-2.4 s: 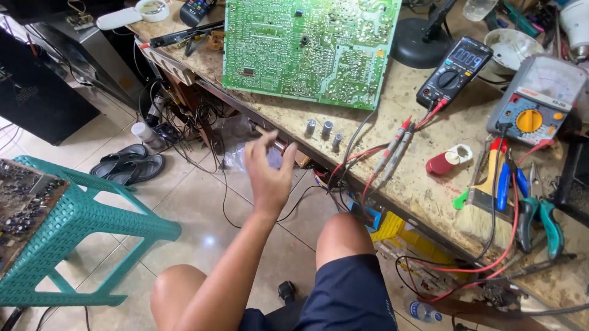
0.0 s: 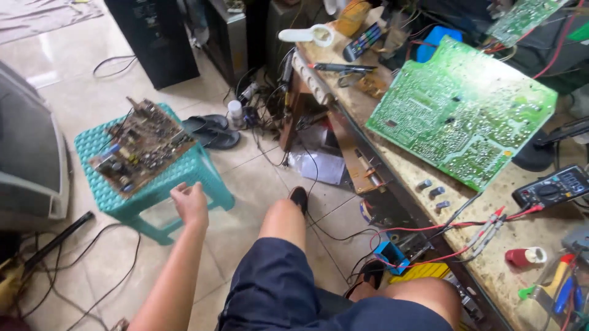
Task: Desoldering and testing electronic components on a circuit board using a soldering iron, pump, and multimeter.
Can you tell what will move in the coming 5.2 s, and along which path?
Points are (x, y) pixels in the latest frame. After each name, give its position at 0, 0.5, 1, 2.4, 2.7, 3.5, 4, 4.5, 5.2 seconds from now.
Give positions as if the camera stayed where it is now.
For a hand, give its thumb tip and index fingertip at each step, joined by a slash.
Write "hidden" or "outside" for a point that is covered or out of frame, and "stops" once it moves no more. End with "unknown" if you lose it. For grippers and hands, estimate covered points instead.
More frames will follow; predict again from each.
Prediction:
black and yellow desoldering pump: (342, 68) (341, 69) hidden (378, 145) (394, 159) (409, 164) (400, 142) (411, 149) (414, 151)
soldering iron: hidden hidden outside outside outside (521, 247) (485, 224) stops
pair of dark blue capacitors: (439, 199) (439, 199) (439, 199) (535, 234) stops
left hand: (202, 180)/(186, 183) (320, 75)/(327, 67) unknown

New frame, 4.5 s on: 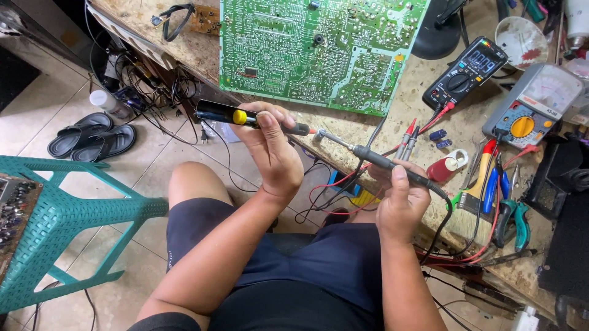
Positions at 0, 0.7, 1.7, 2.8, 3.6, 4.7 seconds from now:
black and yellow desoldering pump: (250, 120) (260, 119) (262, 122) (270, 113) (275, 115) (229, 153)
soldering iron: (379, 161) (380, 160) (386, 160) (383, 160) (382, 161) outside
left hand: (262, 117)/(261, 108) (272, 116)/(270, 108) (248, 120)/(285, 126) (287, 112)/(282, 100) (291, 112)/(290, 104) (201, 135)/(219, 137)
right hand: (399, 169)/(393, 161) (399, 169)/(394, 161) (408, 169)/(401, 162) (404, 168)/(398, 160) (405, 168)/(399, 161) outside

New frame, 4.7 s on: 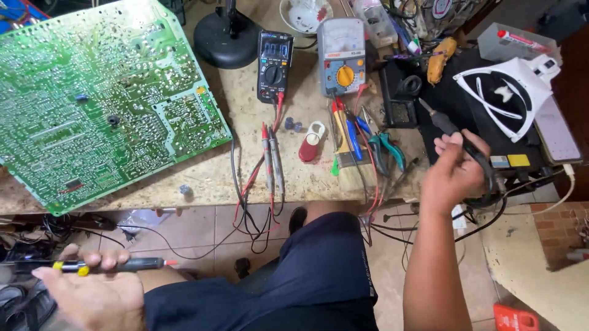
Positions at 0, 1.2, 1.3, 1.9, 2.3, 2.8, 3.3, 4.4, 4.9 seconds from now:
black and yellow desoldering pump: (97, 267) (188, 258) (197, 254) (159, 264) (95, 284) (96, 280) (102, 280) hidden outside
soldering iron: (448, 127) (410, 93) stops
left hand: (46, 274)/(74, 260) (165, 241)/(172, 246) (174, 235)/(185, 240) (138, 256)/(149, 255) (67, 280)/(85, 280) (62, 275)/(84, 275) (70, 272)/(93, 273) unknown
right hand: (459, 139)/(461, 133) (324, 177)/(321, 167) (263, 230)/(258, 220) (170, 321)/(161, 320) (191, 268)/(183, 259) (187, 271)/(182, 267) (162, 291)/(158, 292) (300, 206)/(302, 197) (375, 151)/(385, 153)

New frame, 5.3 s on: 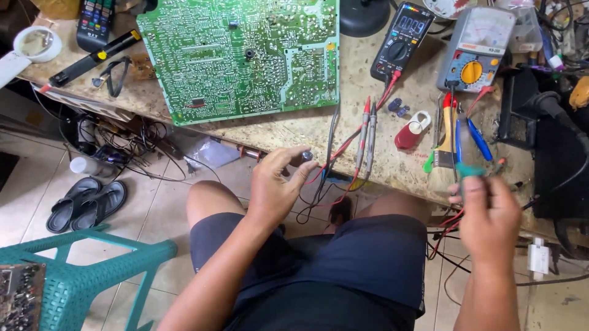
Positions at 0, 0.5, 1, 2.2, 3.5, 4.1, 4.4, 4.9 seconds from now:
small electrolytic capacitor: (306, 156) (311, 172) (309, 175) (313, 178) (311, 146) (311, 152) (309, 152) (310, 157)
teal-handled pliers: (470, 175) (358, 198) (354, 201) (362, 201) (491, 166) stops
red-tipped multimeter probe: (364, 127) (364, 127) (364, 127) (364, 127) (364, 124) (359, 121) (351, 138) (349, 152)
black-tipped multimeter probe: (372, 131) (372, 131) (372, 131) (372, 131) (370, 131) (363, 140) (350, 165) (338, 170)
left hand: (312, 162)/(306, 148) (319, 177)/(313, 162) (315, 179)/(310, 165) (319, 181)/(315, 167) (318, 152)/(305, 141) (317, 159)/(306, 145) (315, 160)/(305, 146) (313, 163)/(307, 149)
right hand: (480, 178)/(470, 181) (350, 219)/(371, 215) (345, 220)/(367, 219) (354, 216)/(374, 217) (362, 150)/(373, 125) (359, 148)/(366, 138) (355, 171)/(352, 156) (339, 178)/(338, 165)

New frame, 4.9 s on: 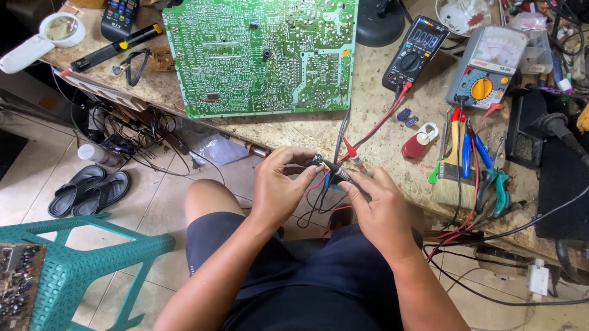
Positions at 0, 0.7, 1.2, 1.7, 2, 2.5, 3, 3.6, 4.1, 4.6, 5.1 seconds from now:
small electrolytic capacitor: (317, 160) (317, 165) (309, 157) (317, 155) (318, 151) (320, 150) (317, 155) (307, 171) (300, 175) (296, 178) (305, 188)
red-tipped multimeter probe: (355, 158) (354, 163) (360, 167) (405, 154) (400, 151) stops
black-tipped multimeter probe: (342, 175) (339, 182) (341, 187) (387, 169) (393, 160) stops
paintbrush with red-tipped wooden handle: (455, 160) (455, 160) (455, 160) (455, 160) (455, 160) (455, 160) (473, 148) (479, 155) (478, 161) (489, 177) (392, 209)
left hand: (320, 166)/(315, 152) (323, 168)/(319, 157) (312, 158)/(312, 155) (321, 159)/(308, 143) (321, 157)/(309, 138) (321, 156)/(307, 133) (314, 157)/(303, 139) (302, 176)/(305, 159) (296, 178)/(302, 161) (299, 186)/(291, 165) (306, 196)/(298, 168)
right hand: (344, 183)/(344, 169) (340, 191)/(341, 178) (338, 196)/(340, 183) (374, 177)/(385, 164) (423, 165)/(427, 146) (437, 184)/(444, 170) (467, 187)/(470, 162) (485, 169)/(502, 155) (482, 176)/(503, 176) (510, 190)/(511, 186) (403, 230)/(400, 210)

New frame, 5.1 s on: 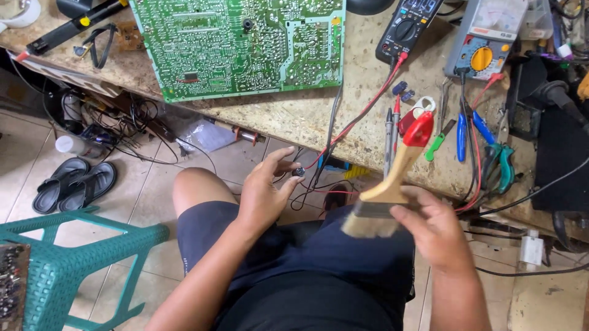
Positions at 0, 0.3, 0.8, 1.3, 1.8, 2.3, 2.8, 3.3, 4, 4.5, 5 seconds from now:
small electrolytic capacitor: (298, 171) (273, 179) (263, 166) (265, 171) (263, 142) (298, 114) stops
red-tipped multimeter probe: (396, 124) (396, 124) (396, 124) (396, 124) (396, 124) (396, 124) (396, 133) (332, 161) (332, 134) (333, 128) (330, 132)
black-tipped multimeter probe: (388, 138) (388, 138) (388, 138) (388, 138) (388, 138) (388, 138) (392, 144) (333, 175) (237, 142) (256, 129) (256, 130)
paintbrush with red-tipped wooden handle: (388, 188) (321, 175) (307, 183) (311, 178) (448, 155) (475, 132) stops
left hand: (299, 180)/(290, 151) (284, 188)/(276, 157) (262, 170)/(262, 164) (261, 172)/(263, 168) (268, 148)/(240, 130) (301, 121)/(283, 91) (304, 121)/(281, 89) (322, 152)/(329, 145) (262, 114)/(256, 102) (279, 103)/(278, 99) (282, 104)/(282, 102)
right hand: (401, 210)/(396, 189) (322, 189)/(328, 180) (307, 187)/(314, 181) (312, 190)/(324, 183) (449, 173)/(456, 155) (488, 144)/(495, 131) (396, 159)/(408, 135) (333, 187)/(336, 162) (298, 157)/(317, 146) (315, 119)/(323, 105) (309, 115)/(313, 100)

